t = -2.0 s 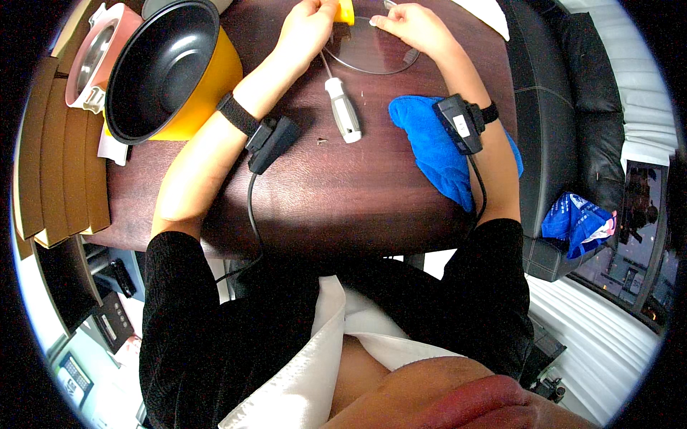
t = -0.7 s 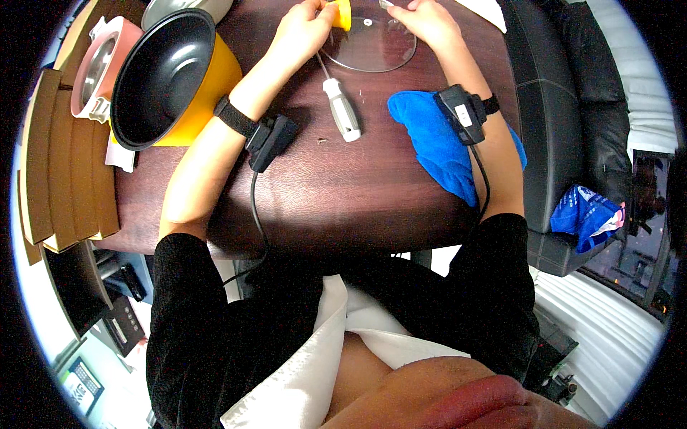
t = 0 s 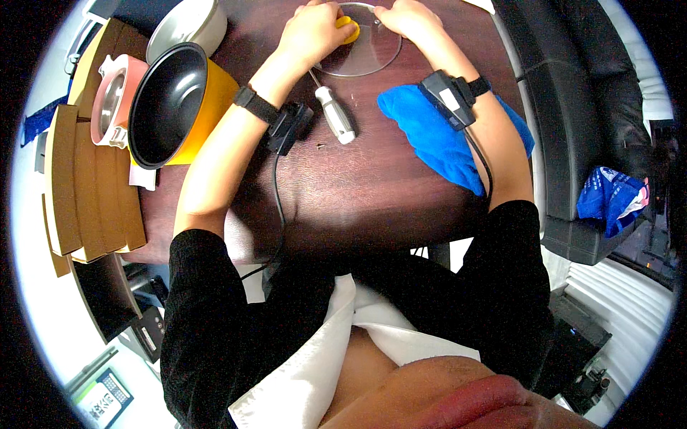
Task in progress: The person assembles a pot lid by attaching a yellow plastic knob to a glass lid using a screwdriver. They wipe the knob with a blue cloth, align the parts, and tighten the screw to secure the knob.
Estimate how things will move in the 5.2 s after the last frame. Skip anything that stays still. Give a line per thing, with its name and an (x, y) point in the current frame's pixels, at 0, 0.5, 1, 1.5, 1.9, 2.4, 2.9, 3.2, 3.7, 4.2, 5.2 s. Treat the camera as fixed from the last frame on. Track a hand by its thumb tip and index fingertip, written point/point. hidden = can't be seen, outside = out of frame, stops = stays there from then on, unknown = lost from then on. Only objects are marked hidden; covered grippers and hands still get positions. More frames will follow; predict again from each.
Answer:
round glass pot lid: (356, 38) (354, 37) (358, 37) (356, 37) (355, 32) (344, 24) (328, 17) (341, 26) (339, 31) (331, 32) (311, 35)
yellow plastic knob: (347, 29) (347, 29) (352, 28) (346, 29) (346, 21) (332, 13) (312, 9) (328, 18) (319, 29) (300, 12) (302, 15)
left hand: (354, 24)/(337, 14) (357, 26)/(343, 13) (352, 28)/(348, 13) (361, 62)/(354, 13) (349, 71)/(346, 3) (335, 52)/outside (329, 38)/outside (337, 39)/(322, 7) (313, 20)/(313, 12) (289, 13)/(290, 7) (282, 14)/(290, 10)
right hand: (378, 11)/(392, 13) (377, 12)/(390, 13) (380, 13)/(396, 16) (377, 8)/(391, 20) outside/(382, 10) outside outside outside/(362, 1) outside/(360, 8) (364, 0)/(357, 9) outside

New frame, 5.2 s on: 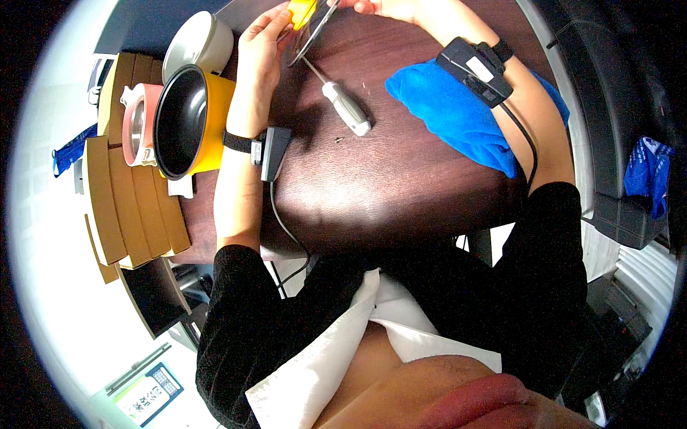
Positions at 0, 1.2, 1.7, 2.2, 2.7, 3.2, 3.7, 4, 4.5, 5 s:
round glass pot lid: (315, 29) (320, 21) (274, 8) (286, 66) (280, 57) (292, 65) (293, 58) (289, 51) (281, 43) (279, 47)
yellow plastic knob: (303, 11) (304, 9) (265, 2) (263, 25) (263, 55) (281, 58) (278, 45) (275, 39) (267, 31) (262, 32)
small metal screw: (339, 138) (339, 138) (339, 138) (339, 138) (323, 95) (307, 54) (294, 51) (294, 47) (291, 40) hidden
left hand: (281, 14)/(289, 8) (324, 37)/outside (260, 15)/(271, 1) (238, 27)/(265, 12) (257, 77)/(292, 48) (262, 65)/(300, 58) (267, 64)/(291, 39) (266, 65)/(281, 34) (267, 68)/(264, 21) (259, 68)/(258, 22)
right hand: outside outside outside (333, 110)/(340, 96) (346, 131)/(352, 127) (315, 50)/(320, 49) (304, 48)/(309, 44) (301, 49)/(312, 41) (299, 40)/(311, 33) (303, 39)/(314, 30)

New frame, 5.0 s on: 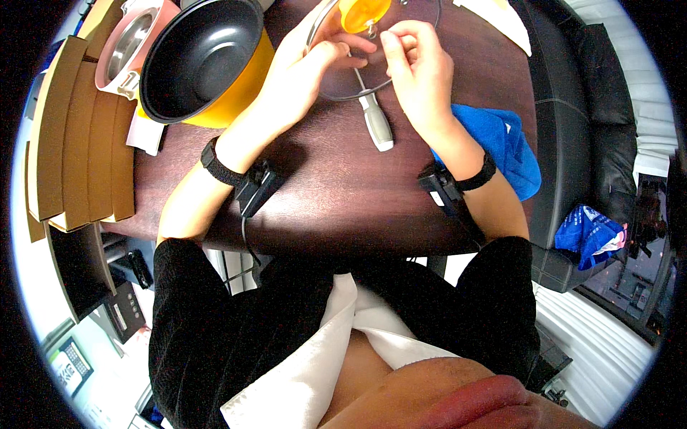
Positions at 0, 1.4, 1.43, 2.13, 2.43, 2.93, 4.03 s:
yellow plastic knob: (365, 12) (346, 9) (348, 9) (331, 28) (335, 37) (335, 51) (342, 54)
left hand: (347, 44)/outside (328, 19)/(354, 11) (319, 10)/(355, 10) (337, 40)/(343, 36) (339, 48)/(340, 38) (332, 60)/(317, 34) (333, 80)/(321, 77)
right hand: (382, 38)/(394, 36) (403, 29)/(405, 32) (405, 29)/(406, 31) (409, 29)/(409, 31) (408, 30)/(406, 32) (410, 29)/(410, 33) (423, 26)/(421, 29)

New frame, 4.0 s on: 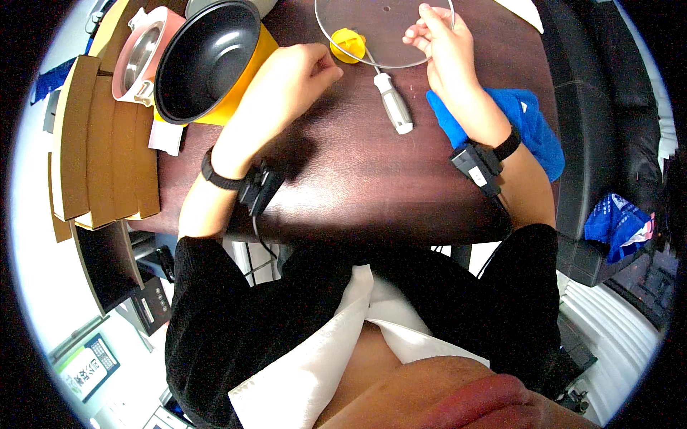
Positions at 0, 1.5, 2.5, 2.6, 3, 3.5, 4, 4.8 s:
round glass pot lid: (384, 18) (372, 24) (371, 24) (372, 24) (372, 25) (374, 28) (370, 22) (384, 12)
small white washer: (356, 20) (356, 20) (373, 19) (373, 19) (373, 19) (376, 22) (366, 22) (366, 22)
left hand: (338, 70)/(326, 69) (340, 15)/(365, 10) (364, 19)/(357, 15) (364, 21)/(360, 15) (367, 19)/(367, 15) (371, 19)/(363, 15) (334, 26)/(315, 45) (357, 50)/(354, 37)
right hand: (423, 9)/(423, 12) (407, 11)/(407, 19) (405, 11)/(404, 18) (406, 12)/(406, 17) (409, 10)/(412, 16) (410, 10)/(412, 14) (415, 8)/(415, 14) (420, 8)/(417, 14)

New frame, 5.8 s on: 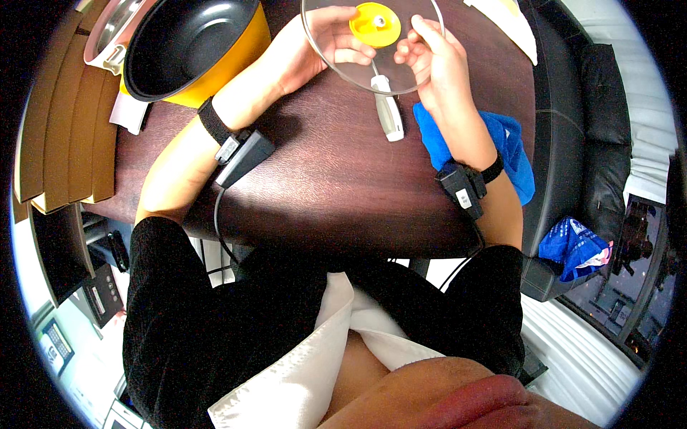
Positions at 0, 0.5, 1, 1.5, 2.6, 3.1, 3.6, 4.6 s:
round glass pot lid: (374, 30) (375, 29) (367, 26) (370, 32) (382, 29) (378, 32) (379, 31) (350, 13)
yellow plastic knob: (375, 25) (380, 24) (369, 22) (367, 25) (371, 22) (366, 23) (369, 23) outside
left hand: (341, 7)/(368, 19) outside/(383, 16) (322, 5)/(371, 14) (332, 13)/(372, 16) (357, 52)/(384, 12) (342, 59)/(376, 10) (346, 60)/(380, 5) (339, 55)/outside
right hand: (418, 20)/(417, 28) (420, 19)/(421, 26) (391, 30)/(395, 16) (380, 36)/(388, 31) (382, 36)/(393, 38) (379, 36)/(387, 40) (385, 34)/(384, 45) (374, 14)/(368, 29)

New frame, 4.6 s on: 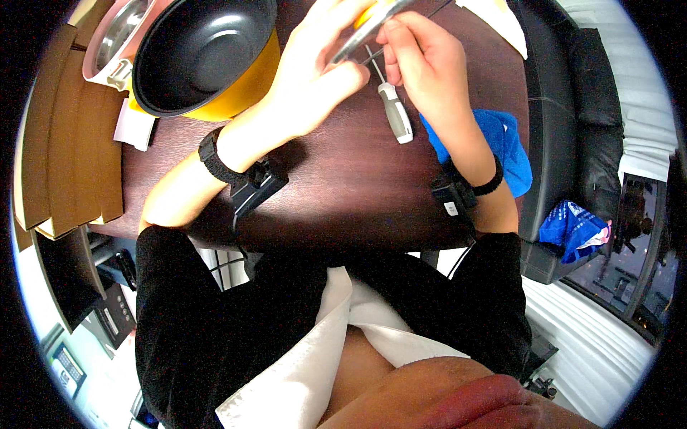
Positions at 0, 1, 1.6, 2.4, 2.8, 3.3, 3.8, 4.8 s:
round glass pot lid: (371, 29) (364, 5) (364, 6) (364, 13) (371, 12) (353, 23) (354, 42) (354, 44)
yellow plastic knob: (366, 16) outside outside (366, 1) (367, 4) (356, 13) (355, 35) (349, 37)
small metal screw: hidden (373, 1) (369, 4) (365, 8) (368, 12) (360, 16) (358, 34) (356, 38)
left hand: (365, 70)/outside (339, 50)/outside (345, 39)/outside (348, 46)/outside (355, 52)/outside (314, 18)/outside (320, 25)/(361, 25) (334, 27)/(355, 26)
right hand: (387, 27)/(380, 40) (379, 10)/(389, 6) (372, 10)/(384, 7) (366, 13)/(370, 14) (369, 15)/(361, 22) (365, 19)/(357, 40) (368, 36)/(375, 33) (363, 40)/(372, 38)

